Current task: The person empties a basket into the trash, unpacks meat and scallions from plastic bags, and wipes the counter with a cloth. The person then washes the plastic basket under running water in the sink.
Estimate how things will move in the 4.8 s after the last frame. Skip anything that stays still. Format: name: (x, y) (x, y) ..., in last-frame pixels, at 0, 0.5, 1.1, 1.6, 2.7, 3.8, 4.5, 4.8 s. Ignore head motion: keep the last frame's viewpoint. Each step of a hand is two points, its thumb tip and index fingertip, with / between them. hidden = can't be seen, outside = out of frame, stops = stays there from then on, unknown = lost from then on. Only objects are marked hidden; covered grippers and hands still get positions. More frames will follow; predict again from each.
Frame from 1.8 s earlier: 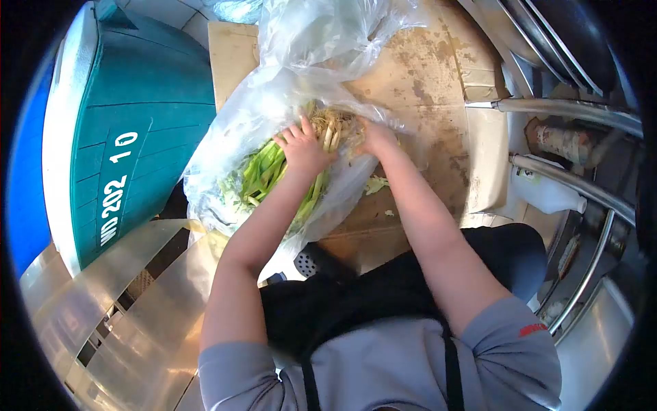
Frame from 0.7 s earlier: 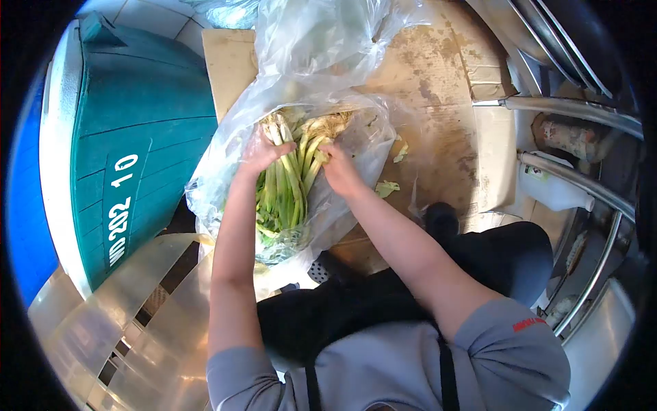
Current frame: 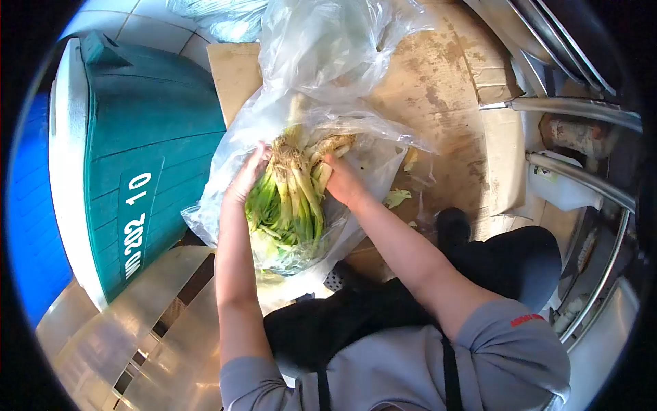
bunch of scallions: (293, 193) (292, 201) (292, 198) (294, 205) (231, 228) outside hidden hidden
large clear plastic bag: (303, 185) (307, 182) (364, 176) stops
left hand: (262, 148)/(275, 152) (318, 115)/(314, 109) (271, 176)/(278, 162) (283, 210)/(286, 182) (237, 259)/(225, 221) unknown
right hand: (327, 156)/(315, 145) (303, 154)/(290, 154) (319, 163)/(317, 159) (287, 214)/(291, 166) (227, 254)/(225, 192) unknown

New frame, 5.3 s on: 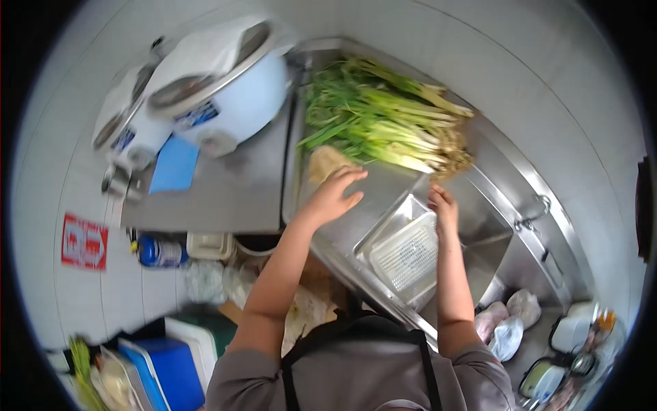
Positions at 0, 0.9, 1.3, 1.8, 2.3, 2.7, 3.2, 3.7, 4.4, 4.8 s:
large clear plastic bag: (306, 313) (306, 313) (300, 326) (293, 326) (300, 309) (308, 293) (318, 268) (383, 314) (360, 270) (323, 272)
small plastic bag with vegetable scraps: (241, 283) (241, 283) (241, 283) (241, 283) (241, 283) (241, 283) (241, 283) (244, 281) (256, 363) outside
left hand: (360, 195)/(366, 175) (300, 376)/(297, 379) (284, 352)/(289, 360) (280, 334)/(287, 331) (287, 361)/(290, 359) (271, 338)/(279, 334) (237, 316)/(247, 319) (237, 288)/(244, 294) (248, 385)/(250, 382) outside
right hand: (434, 191)/(433, 187) (313, 293)/(321, 280) (281, 311)/(288, 297) (287, 330)/(288, 322) unknown

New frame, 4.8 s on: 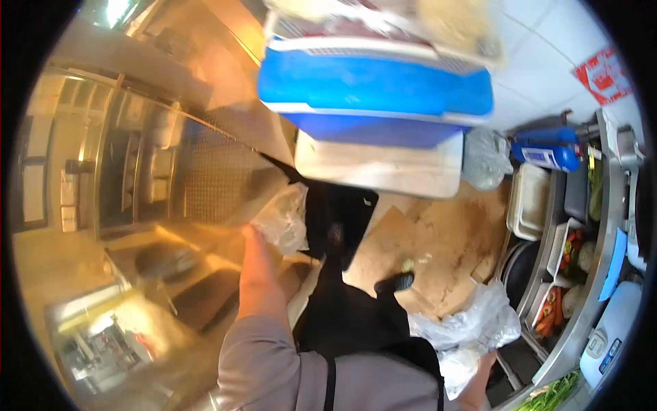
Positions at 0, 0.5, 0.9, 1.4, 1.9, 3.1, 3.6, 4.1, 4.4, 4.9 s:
large clear plastic bag: (472, 334) (460, 309) (455, 330) (441, 387) outside outside outside outside hidden hidden
translucent trash bag: hidden hidden hidden hidden outside (287, 406) (286, 404) (292, 396) (297, 392) (297, 392)
left hand: (251, 213)/(251, 212) (225, 134)/(225, 134) (219, 111)/(217, 106) (393, 249)/(392, 250) (453, 355)/(451, 354) outside outside outside outside outside
right hand: (486, 343)/(488, 341) (483, 324)/(480, 317) (480, 343)/(477, 334) (438, 406)/(447, 403) outside outside (283, 410)/outside outside outside outside

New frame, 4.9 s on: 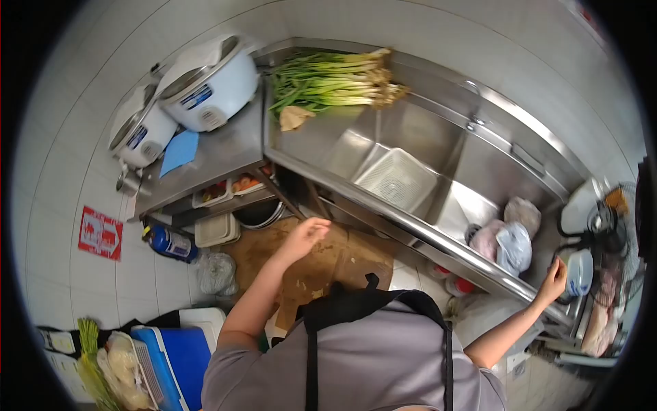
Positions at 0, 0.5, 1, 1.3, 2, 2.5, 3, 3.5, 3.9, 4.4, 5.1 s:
tan cloth: (294, 117) (294, 117) (290, 120) (257, 106) (217, 151) (158, 180) (137, 223) (145, 181) (145, 181) (221, 147) (276, 150)
left hand: (325, 230)/(328, 223) (240, 218)/(241, 211) (224, 238)/(219, 232) (198, 274)/(197, 273) (165, 257)/(166, 255) (159, 252)/(160, 251) (142, 259)/(143, 258) (127, 251)/(128, 250) (127, 250)/(129, 249) (147, 186)/(149, 185) (166, 176)/(164, 171)
right hand: (558, 262)/(557, 260) (426, 102)/(424, 99) (284, 117)/(290, 114) (246, 98)/(256, 99) (214, 159)/(213, 147) (154, 186)/(156, 178) (137, 224)/(133, 223) (146, 185)/(143, 183) (147, 182)/(142, 181) (219, 148)/(223, 150) (280, 161)/(281, 150)

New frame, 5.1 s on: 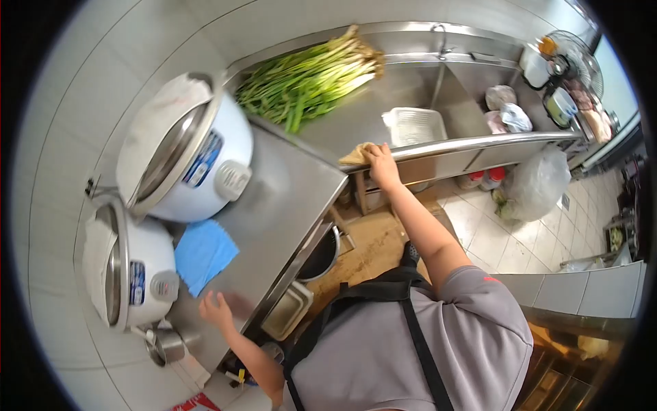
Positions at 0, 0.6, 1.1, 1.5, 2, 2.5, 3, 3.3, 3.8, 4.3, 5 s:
tan cloth: (357, 155) (431, 91) (374, 135) (357, 149) (348, 147) (348, 147) (348, 147) (348, 147) (348, 147) (348, 147) (355, 136)
white perforated plastic basket: (416, 126) (416, 126) (416, 126) (416, 126) (416, 126) (424, 129) (422, 140) (426, 113) (424, 78) (428, 113) (421, 46)
left hand: (218, 296)/(209, 294) (324, 176)/(315, 170) (377, 120)/(372, 113) (368, 135)/(358, 127) (427, 73)/(417, 66) (410, 122)/(404, 125) (409, 145)/(402, 146) (416, 110)/(416, 106) (422, 91)/(415, 86) (390, 104)/(377, 99) (385, 140)/(370, 128)
right hand: (373, 163)/(365, 151) (444, 90)/(438, 83) (438, 81)/(436, 80) (464, 59)/(464, 56) (451, 51)/(451, 48) (445, 41)/(436, 34) (426, 71)/(424, 73) (427, 69)/(423, 69) (451, 66)/(440, 50) (451, 93)/(437, 77) (470, 28)/(467, 23)

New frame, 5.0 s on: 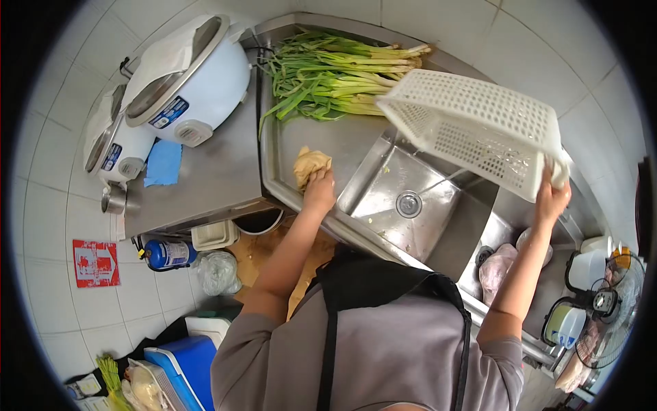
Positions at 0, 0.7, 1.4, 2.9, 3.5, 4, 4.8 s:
tan cloth: (310, 165) (317, 178) stops
white perforated plastic basket: (474, 128) (464, 154) (476, 149) (440, 141) (346, 87) (237, 152) (428, 311)
left hand: (331, 192)/(329, 170) (424, 196)/(429, 186) (492, 182)/(488, 158) (285, 200)/(277, 184) (269, 171)/(247, 156) (197, 216)/(196, 212) (496, 309)/(513, 285)
right hand: (548, 168)/(553, 157) (514, 171)/(515, 150) (520, 162)/(520, 139) (522, 188)/(531, 161) (453, 83)/(458, 89) (282, 112)/(285, 113) (508, 367)/(507, 363)

